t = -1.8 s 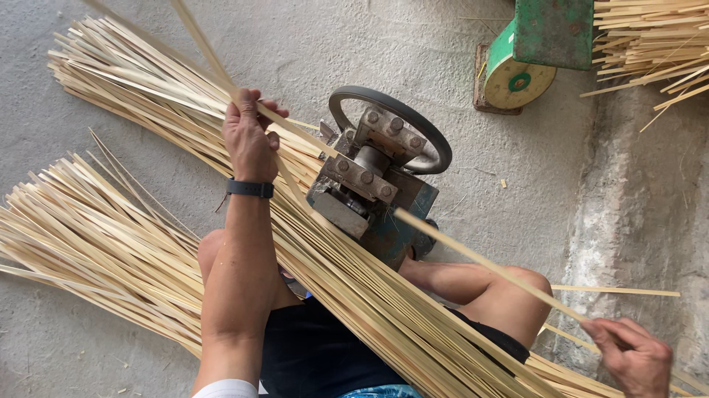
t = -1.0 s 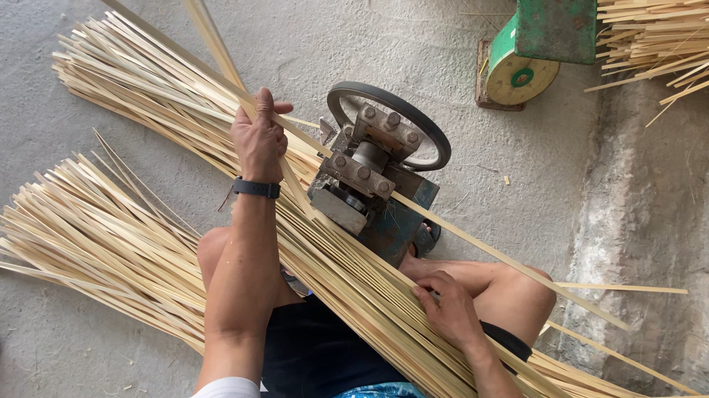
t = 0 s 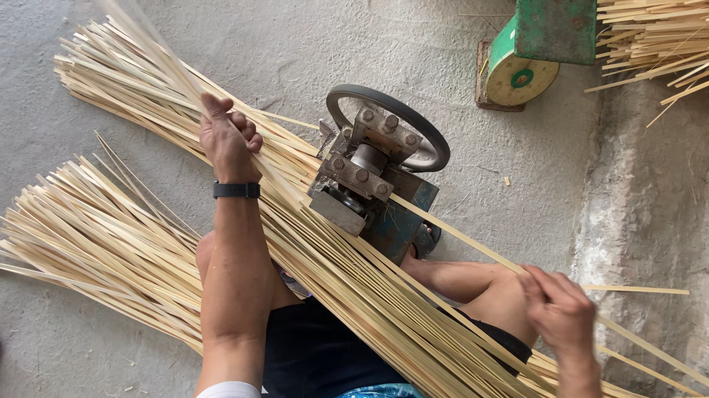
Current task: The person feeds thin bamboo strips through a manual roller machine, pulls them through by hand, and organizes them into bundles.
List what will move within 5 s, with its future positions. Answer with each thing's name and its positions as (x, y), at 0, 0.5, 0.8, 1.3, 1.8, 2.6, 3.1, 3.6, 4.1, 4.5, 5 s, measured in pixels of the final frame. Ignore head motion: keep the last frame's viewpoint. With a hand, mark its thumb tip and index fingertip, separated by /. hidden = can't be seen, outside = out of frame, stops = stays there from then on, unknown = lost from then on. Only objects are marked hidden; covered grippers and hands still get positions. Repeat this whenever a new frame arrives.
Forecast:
bunch of thin bamboo strips: (199, 97) (244, 97) (241, 97) (207, 104) (243, 103) (200, 92) (208, 108) (245, 102) (248, 104) (212, 98) (233, 106)
thin bamboo strip: (498, 258) (334, 166) (246, 113) hidden hidden hidden hidden hidden hidden hidden hidden
thin bamboo strip: hidden hidden (526, 314) (486, 256) (373, 181) hidden hidden hidden hidden hidden hidden
thin bamboo strip: hidden hidden hidden hidden hidden (544, 296) (484, 256) (420, 217) (265, 119) hidden hidden
thin bamboo strip: hidden hidden hidden hidden hidden hidden hidden hidden (464, 325) (553, 292) (472, 246)
left hand: (203, 94)/(229, 105) (268, 101)/(272, 109) (262, 100)/(270, 108) (213, 100)/(233, 106) (274, 103)/(276, 108) (207, 95)/(228, 102) (233, 107)/(238, 112) (272, 110)/(273, 113) (274, 108)/(278, 111) (220, 92)/(237, 99) (265, 110)/(254, 114)
right hand: (520, 277)/(527, 267) (421, 295)/(424, 289) (509, 310)/(513, 306) (548, 295)/(557, 296) (420, 301)/(422, 290) (581, 316)/(590, 320) (579, 310)/(590, 317) (432, 296)/(433, 289) (450, 317)/(449, 315) (603, 319)/(607, 329) (470, 286)/(475, 267)

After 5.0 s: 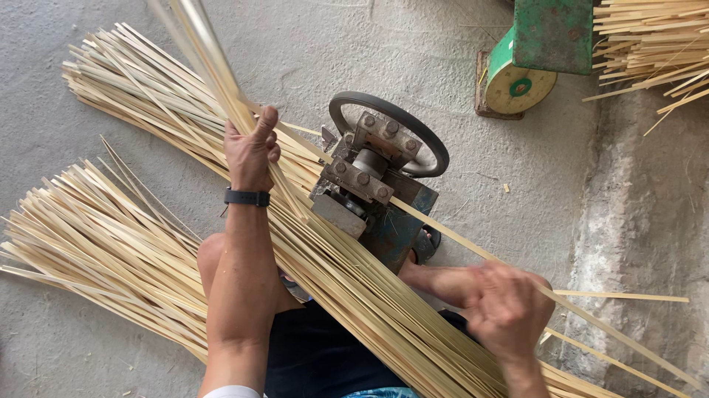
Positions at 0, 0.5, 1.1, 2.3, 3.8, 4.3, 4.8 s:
bunch of thin bamboo strips: (235, 105) (259, 97) (209, 81) (268, 94) (261, 98) (260, 99) (218, 95)
thin bamboo strip: (471, 247) (278, 118) hidden hidden hidden hidden hidden
thin bamboo strip: hidden (453, 306) (483, 265) hidden hidden hidden hidden
thin bamboo strip: hidden hidden hidden hidden (371, 189) (196, 76) hidden
left hand: (266, 109)/(255, 113) (287, 109)/(286, 111) (246, 112)/(255, 119) (298, 116)/(293, 117) (291, 118)/(283, 117) (291, 115)/(285, 115) (238, 100)/(241, 106)
right hand: (469, 286)/(473, 268) (447, 306)/(450, 301) (555, 307)/(565, 302) (438, 304)/(442, 303) (418, 310)/(421, 300) (424, 319)/(432, 304) (589, 323)/(592, 325)

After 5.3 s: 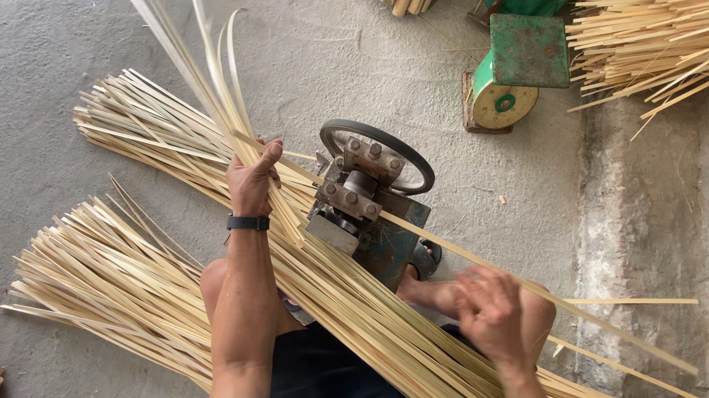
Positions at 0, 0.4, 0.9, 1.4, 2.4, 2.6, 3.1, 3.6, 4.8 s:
bunch of thin bamboo strips: (238, 127) (246, 121) (233, 119) (222, 121) (231, 120) (227, 121) (217, 125) (237, 123) (225, 122)
thin bamboo strip: (454, 249) (283, 156) (176, 101) hidden hidden hidden hidden hidden hidden
thin bamboo strip: hidden hidden (512, 331) (490, 271) (199, 104) (198, 114) hidden hidden hidden
thin bamboo strip: hidden hidden hidden hidden (518, 326) (550, 314) (479, 266) (308, 171) hidden
thin bamboo strip: hidden hidden hidden hidden hidden hidden hidden (504, 337) (347, 202)
left hand: (274, 145)/(263, 141) (278, 142)/(272, 140) (261, 132)/(262, 134) (257, 137)/(249, 137) (274, 137)/(269, 133) (261, 135)/(260, 133) (256, 137)/(247, 138) (277, 144)/(267, 136) (268, 143)/(250, 134)
right hand: (454, 293)/(457, 280) (422, 322)/(424, 315) (494, 328)/(492, 314) (515, 290)/(521, 281) (526, 327)/(526, 320) (565, 330)/(565, 327) (470, 282)/(472, 264) (452, 318)/(453, 308) (415, 321)/(418, 315)

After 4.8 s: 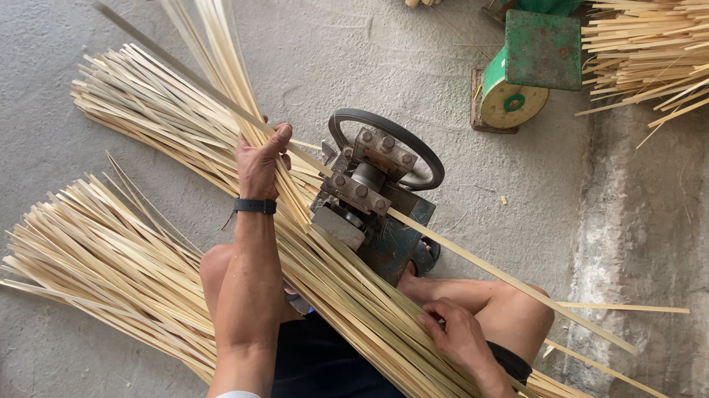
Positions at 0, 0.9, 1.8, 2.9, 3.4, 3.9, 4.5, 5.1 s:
bunch of thin bamboo strips: (244, 105) (209, 104) (254, 103) (66, 245) (145, 325) (142, 295) hidden hidden
thin bamboo strip: hidden (492, 275) (324, 160) hidden hidden hidden hidden hidden
thin bamboo strip: hidden hidden hidden hidden hidden (548, 278) (498, 264) (328, 152)
left hand: (284, 130)/(264, 119) (233, 117)/(235, 123) (295, 131)/(278, 121) (139, 260)/(129, 271) (241, 343)/(219, 368) (205, 224)/(181, 225) (308, 130)/(304, 124) (313, 132)/(319, 125)
right hand: (421, 316)/(424, 310) (576, 323)/(580, 328) (454, 338)/(457, 318) (427, 309)/(430, 304) (454, 283)/(459, 280) (575, 311)/(584, 311) (488, 290)/(497, 269) (440, 348)/(446, 330)

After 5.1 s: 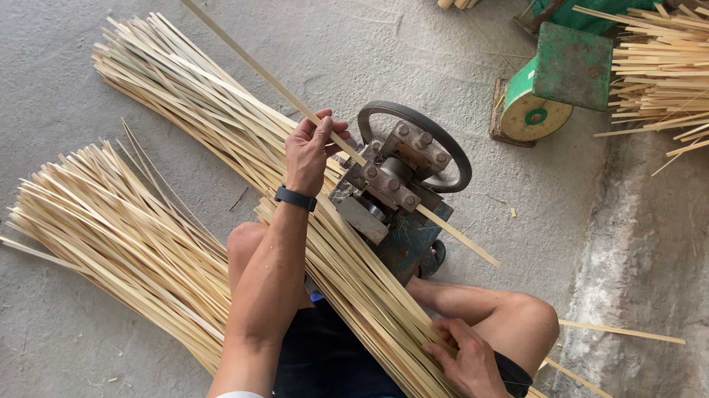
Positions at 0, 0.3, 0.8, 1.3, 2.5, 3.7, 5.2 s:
thin bamboo strip: (338, 139) (266, 84) (268, 95) (284, 94) hidden hidden hidden
thin bamboo strip: hidden (488, 344) (487, 266) (483, 265) hidden hidden hidden
bunch of thin bamboo strips: hidden hidden hidden hidden (235, 94) (288, 95) (287, 95)
thin bamboo strip: hidden hidden hidden hidden (507, 284) (314, 129) hidden
thin bamboo strip: hidden hidden hidden hidden hidden (447, 323) (350, 159)
left hand: (325, 118)/(331, 111) (314, 114)/(318, 104) (266, 106)/(285, 108) (284, 105)/(302, 115) (243, 108)/(261, 101) (301, 111)/(312, 115) (301, 109)/(310, 119)
right hand: (429, 344)/(437, 327) (490, 347)/(489, 338) (587, 346)/(593, 356) (518, 309)/(533, 296) (597, 352)/(601, 359) (451, 329)/(455, 326) (455, 320)/(458, 314)

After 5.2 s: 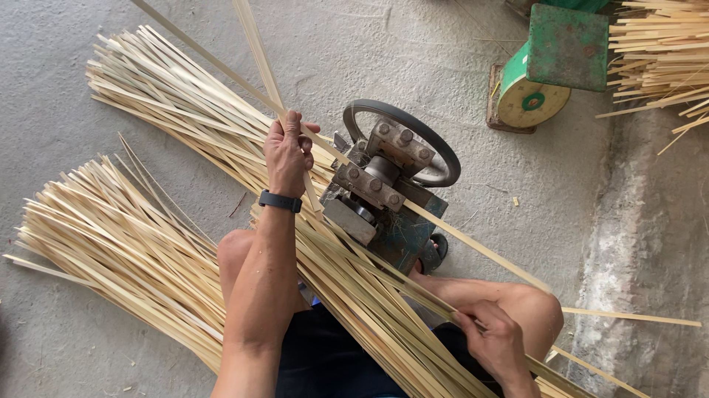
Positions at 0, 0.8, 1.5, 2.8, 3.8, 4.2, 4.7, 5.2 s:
bunch of thin bamboo strips: (276, 99) (240, 101) (276, 105) (273, 106) (243, 103) (268, 99) (271, 100) (242, 102)
thin bamboo strip: (471, 323) (494, 268) (309, 136) hidden hidden hidden hidden hidden
thin bamboo strip: hidden hidden (490, 316) (321, 153) hidden hidden hidden hidden
thin bamboo strip: hidden hidden hidden hidden (495, 271) (433, 229) (285, 122) hidden
thin bamboo strip: hidden hidden hidden hidden hidden hidden (479, 330) (543, 313)
left hand: (291, 113)/(301, 121) (251, 114)/(271, 118) (306, 119)/(302, 118) (294, 116)/(298, 115) (265, 112)/(273, 119) (297, 116)/(298, 117) (296, 116)/(299, 114) (265, 111)/(274, 122)
right hand: (458, 316)/(461, 310) (516, 297)/(525, 282) (489, 321)/(488, 313) (429, 326)/(430, 324) (570, 318)/(572, 323) (492, 300)/(500, 284) (476, 328)/(477, 323) (590, 336)/(592, 334)

